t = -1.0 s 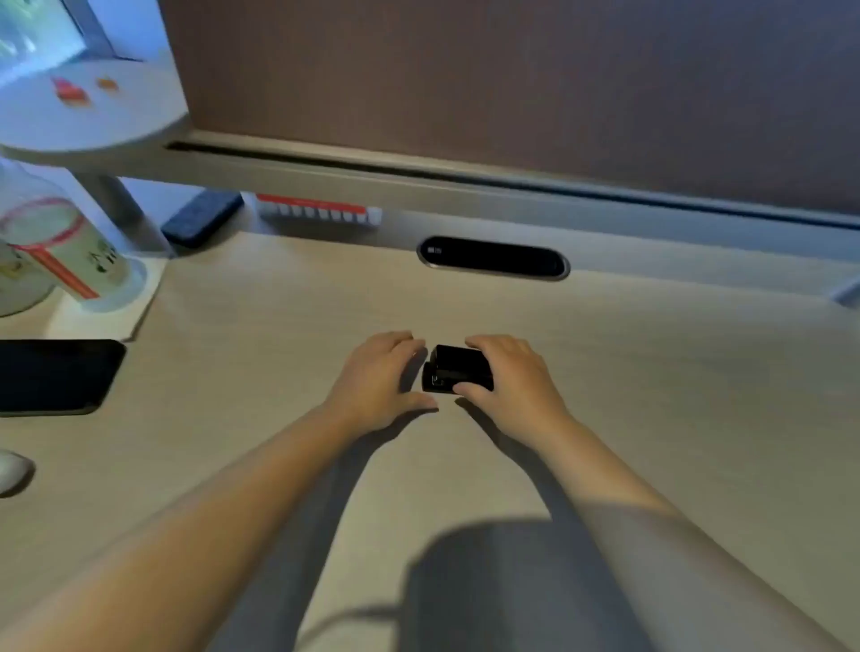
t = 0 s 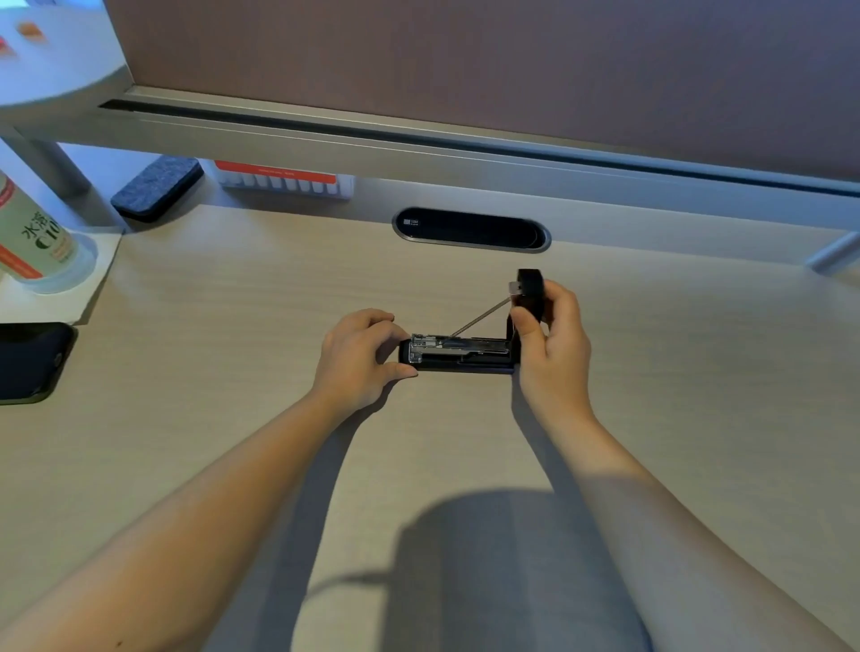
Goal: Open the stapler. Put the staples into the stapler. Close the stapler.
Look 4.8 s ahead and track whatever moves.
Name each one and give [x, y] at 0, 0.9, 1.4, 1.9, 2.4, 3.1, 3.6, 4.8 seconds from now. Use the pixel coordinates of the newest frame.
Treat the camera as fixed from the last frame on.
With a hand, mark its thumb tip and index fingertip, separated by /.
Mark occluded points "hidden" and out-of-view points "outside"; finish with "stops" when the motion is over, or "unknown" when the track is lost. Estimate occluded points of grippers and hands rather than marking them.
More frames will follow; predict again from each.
black stapler: [468, 352] [482, 366] [507, 477] [504, 560] [485, 629] [482, 627] [484, 630] [451, 607]
silver strip of staples: hidden [651, 620] [648, 594] [557, 614] [437, 611] [442, 606] [447, 604] hidden
left hand: [413, 367]/[404, 335] [423, 386]/[415, 362] [437, 504]/[424, 466] [429, 588]/[417, 536] [406, 647]/[404, 590] [411, 646]/[408, 585] [409, 651]/[407, 590] [355, 603]/[354, 548]
right hand: [515, 303]/[523, 276] [559, 429]/[584, 399] [620, 622]/[654, 626] outside/[565, 642] outside/[442, 618] outside/[444, 624] outside/[464, 627] [551, 645]/[589, 584]

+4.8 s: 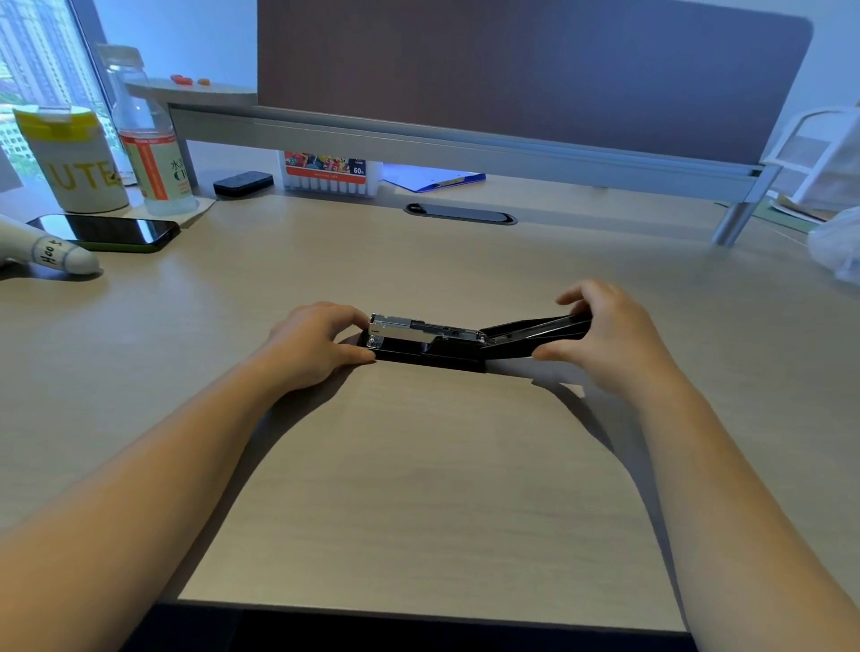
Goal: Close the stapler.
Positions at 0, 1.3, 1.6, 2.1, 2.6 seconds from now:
black stapler: [450, 345] [449, 334] [450, 336] [451, 336] [455, 281]
left hand: [374, 348]/[374, 322] [419, 285]/[406, 310] [420, 303]/[396, 303] [401, 358]/[382, 326] [415, 290]/[406, 276]
right hand: [528, 347]/[549, 298] [464, 352]/[479, 312] [473, 351]/[482, 316] [483, 359]/[495, 340] [480, 297]/[488, 290]

